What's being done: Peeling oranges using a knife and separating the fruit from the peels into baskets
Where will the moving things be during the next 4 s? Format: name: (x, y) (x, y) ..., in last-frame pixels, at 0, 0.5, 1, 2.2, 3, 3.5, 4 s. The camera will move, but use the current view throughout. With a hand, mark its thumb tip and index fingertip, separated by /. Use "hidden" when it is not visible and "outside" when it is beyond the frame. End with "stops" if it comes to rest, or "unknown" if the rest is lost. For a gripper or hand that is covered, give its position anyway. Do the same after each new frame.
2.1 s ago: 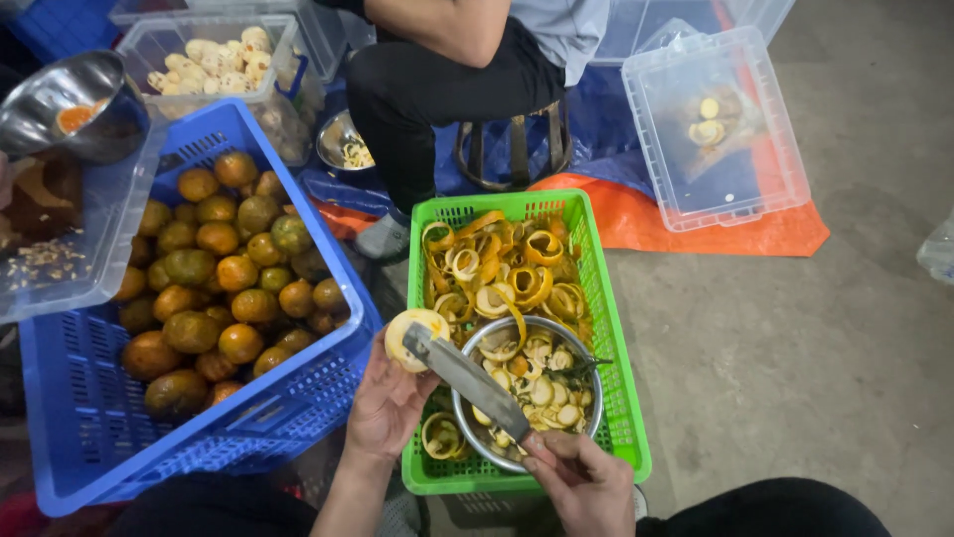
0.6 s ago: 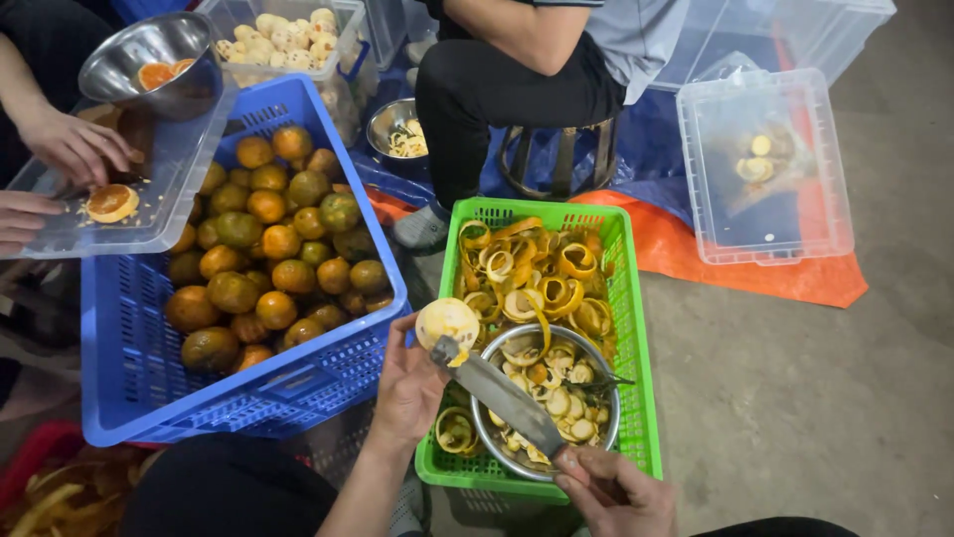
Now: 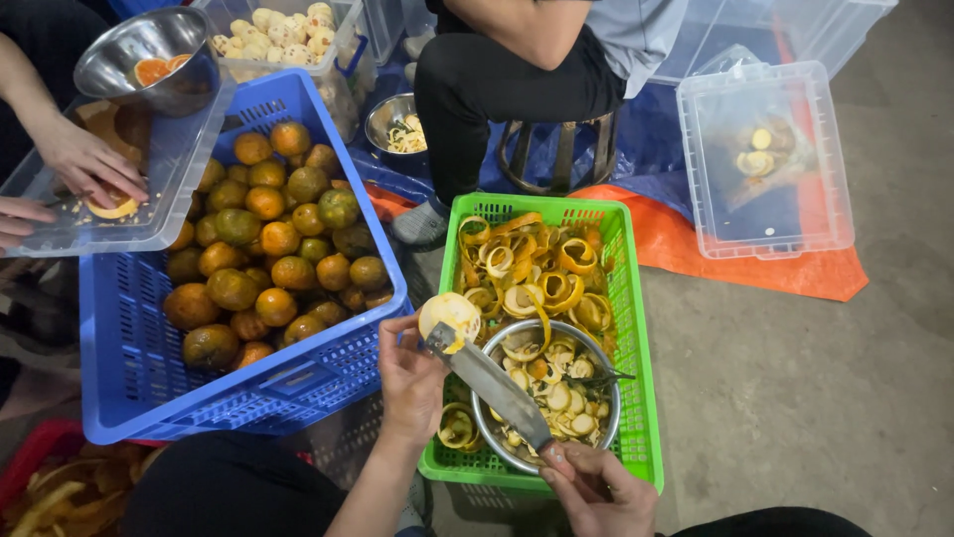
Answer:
pale peeled orange: (449, 319) (440, 318) (443, 318) (462, 323) (476, 343) (459, 325) (458, 325)
broad-bladed knife: (499, 394) (490, 391) (485, 384) (546, 379) (561, 371) (576, 368) (573, 369)
left hand: (454, 357)/(417, 326) (449, 351)/(406, 328) (451, 353)/(406, 325) (476, 359)/(452, 303) (488, 379)/(472, 313) (463, 344)/(453, 304) (443, 341)/(447, 309)
right hand: (544, 470)/(558, 462) (527, 468)/(543, 459) (519, 464)/(535, 457) (613, 441)/(617, 422) (629, 439)/(642, 427) (639, 438)/(655, 430) (640, 441)/(664, 440)

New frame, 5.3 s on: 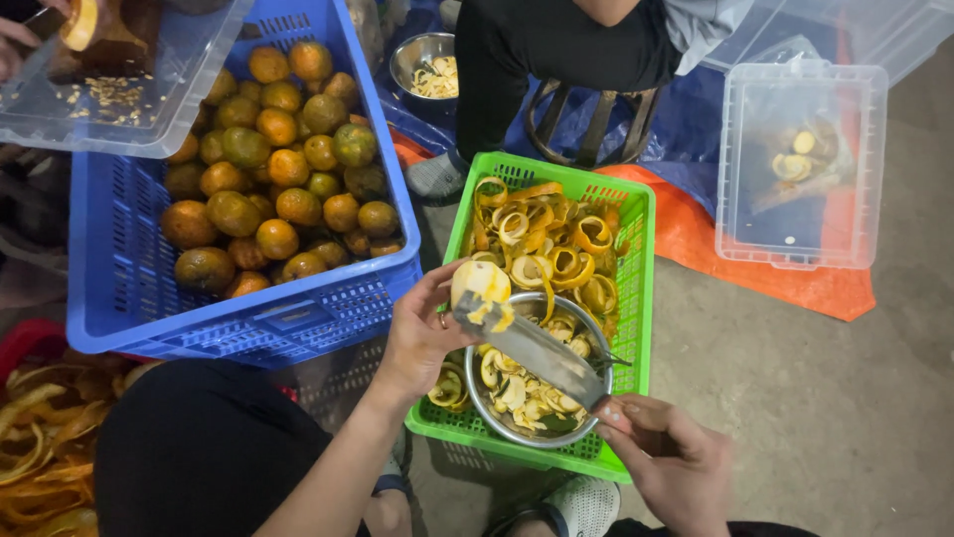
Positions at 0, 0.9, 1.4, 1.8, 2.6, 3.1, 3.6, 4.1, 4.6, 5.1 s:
pale peeled orange: (480, 289) (478, 299) (472, 298) (480, 302) (486, 308) (493, 309) (497, 313) (506, 317) stops
broad-bladed knife: (543, 355) (545, 357) (555, 368) (542, 371) (547, 364) (555, 361) (559, 366) (559, 369) stops
left hand: (481, 335)/(463, 266) (479, 346)/(469, 270) (474, 337)/(470, 265) (482, 344)/(473, 275) (491, 349)/(483, 279) (497, 347)/(493, 283) (499, 349)/(498, 285) (504, 354)/(508, 288) (503, 351)/(505, 286) (512, 352)/(510, 288)
right hand: (603, 431)/(623, 424) (608, 435)/(624, 425) (620, 441)/(634, 427) (611, 441)/(624, 424) (616, 439)/(635, 425) (619, 437)/(636, 423) (620, 440)/(638, 430) (623, 448)/(645, 441) (625, 445)/(643, 438) (624, 447)/(635, 433)

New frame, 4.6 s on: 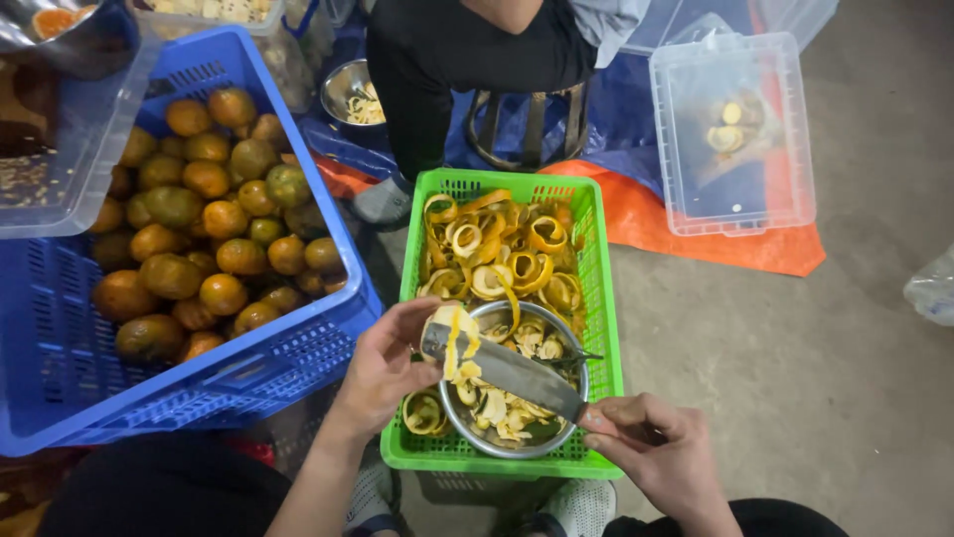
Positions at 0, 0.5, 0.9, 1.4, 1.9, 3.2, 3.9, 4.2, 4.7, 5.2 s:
broad-bladed knife: (519, 377) (518, 380) (538, 373) (537, 380) (530, 378) stops
left hand: (441, 373)/(440, 303) (459, 369)/(449, 305) (463, 370)/(450, 302) (461, 360)/(443, 294) (466, 364)/(446, 299) (458, 384)/(451, 313) (460, 369)/(448, 302) (461, 365)/(445, 300) (468, 366)/(447, 303) (454, 372)/(439, 304)
right hand: (588, 442)/(605, 431) (590, 443)/(598, 427) (602, 439)/(613, 430) (602, 446)/(622, 443) (594, 438)/(607, 433) (598, 448)/(611, 438) (593, 443)/(600, 423) (587, 442)/(594, 422) (590, 441)/(600, 428) (593, 446)/(611, 444)

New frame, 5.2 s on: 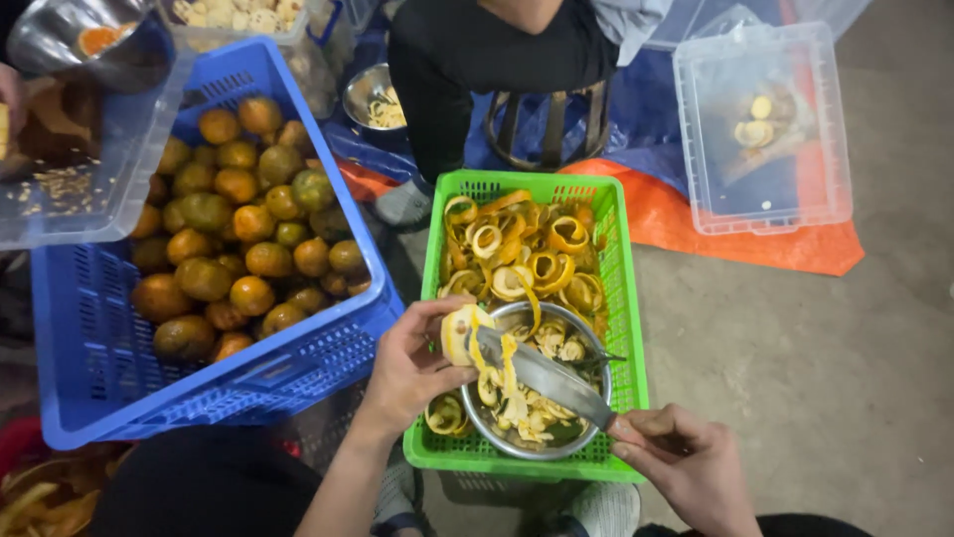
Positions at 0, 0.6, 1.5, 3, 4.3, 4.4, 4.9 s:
pale peeled orange: (468, 334) (484, 345) (469, 335) (494, 349) (481, 349) (485, 351) (481, 367)
broad-bladed knife: (553, 382) (555, 386) (557, 390) (567, 389) (579, 398) stops
left hand: (481, 374)/(465, 307) (487, 383)/(482, 317) (472, 364)/(464, 305) (495, 384)/(499, 316) (490, 383)/(485, 323) (490, 386)/(484, 324) (487, 402)/(497, 339)
right hand: (621, 451)/(640, 450) (623, 455)/(638, 447) (627, 454)/(645, 449) (640, 457)/(655, 449) (653, 463)/(675, 459) (655, 464)/(672, 457) (659, 467)/(670, 453)

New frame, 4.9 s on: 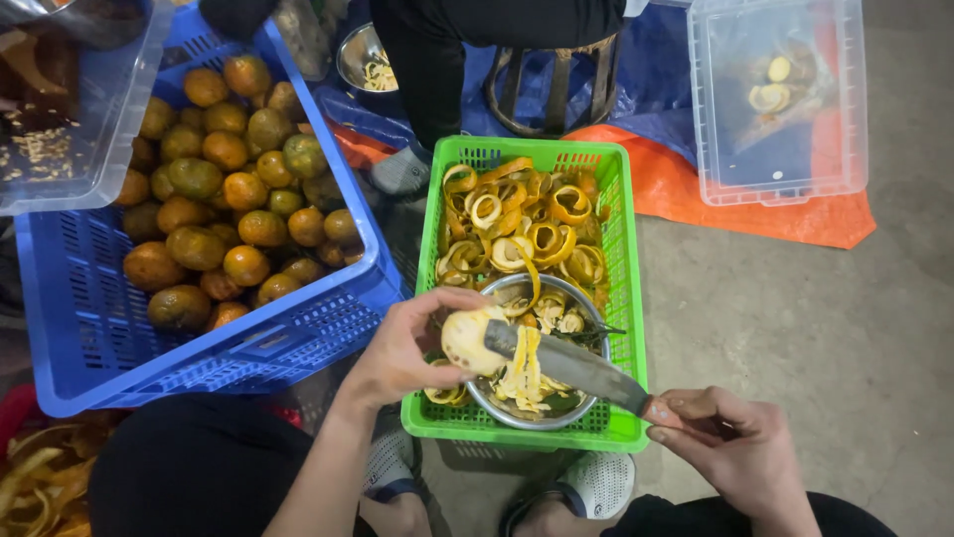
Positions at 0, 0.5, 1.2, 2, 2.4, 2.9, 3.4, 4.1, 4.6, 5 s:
pale peeled orange: (474, 339) (490, 328) (491, 308) (486, 313) (482, 316) (493, 338) (478, 313) (480, 312) (492, 331) (481, 332)
left hand: (479, 374)/(490, 311) (489, 370)/(486, 299) (492, 344)/(471, 289) (499, 351)/(479, 284) (495, 361)/(486, 289) (498, 380)/(505, 309) (488, 354)/(476, 283) (490, 350)/(479, 283) (500, 368)/(501, 300) (483, 368)/(484, 302)
right hand: (653, 437)/(664, 423) (647, 441)/(665, 432) (642, 430)/(657, 422) (644, 430)/(657, 417) (648, 430)/(665, 420) (642, 433)/(661, 426) (641, 431)/(656, 419) (641, 427)/(657, 418) stops

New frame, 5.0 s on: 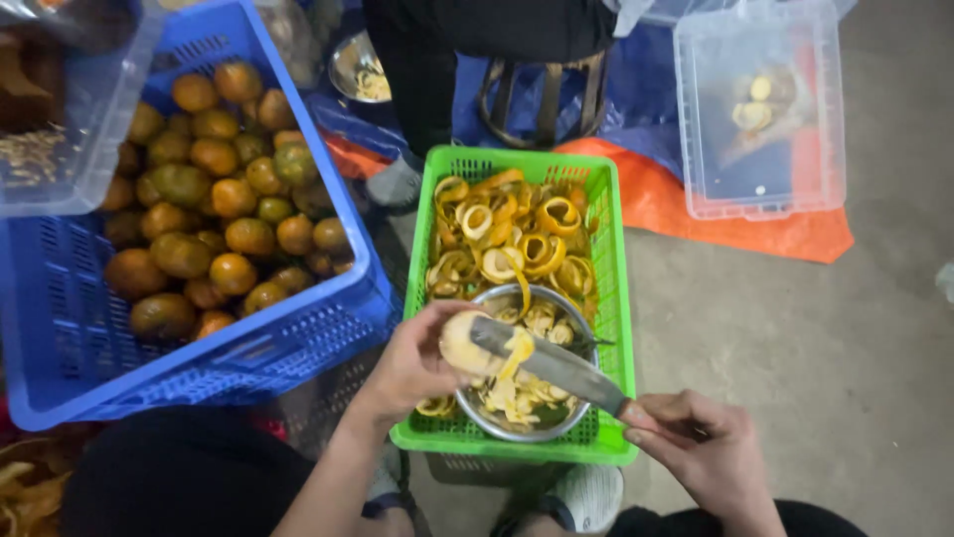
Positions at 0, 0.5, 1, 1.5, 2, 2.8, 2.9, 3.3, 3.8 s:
pale peeled orange: (473, 343) (452, 306) (467, 311) (468, 313) (464, 312) (458, 313) (462, 313) (466, 320) (455, 311)
broad-bladed knife: (560, 368) (573, 340) (547, 370) (530, 370) (530, 371) (527, 375) (525, 373) (528, 349) (529, 370)
left hand: (475, 379)/(476, 312) (438, 320)/(440, 283) (462, 350)/(450, 289) (462, 363)/(451, 291) (466, 359)/(446, 293) (480, 356)/(457, 283) (483, 354)/(459, 287) (487, 354)/(458, 292) (482, 347)/(447, 285)
right hand: (629, 433)/(641, 422) (631, 415)/(643, 408) (617, 438)/(633, 428) (603, 442)/(620, 420) (598, 439)/(620, 427) (599, 445)/(616, 428) (597, 444)/(614, 428) (591, 429)/(609, 420) (594, 444)/(614, 434)

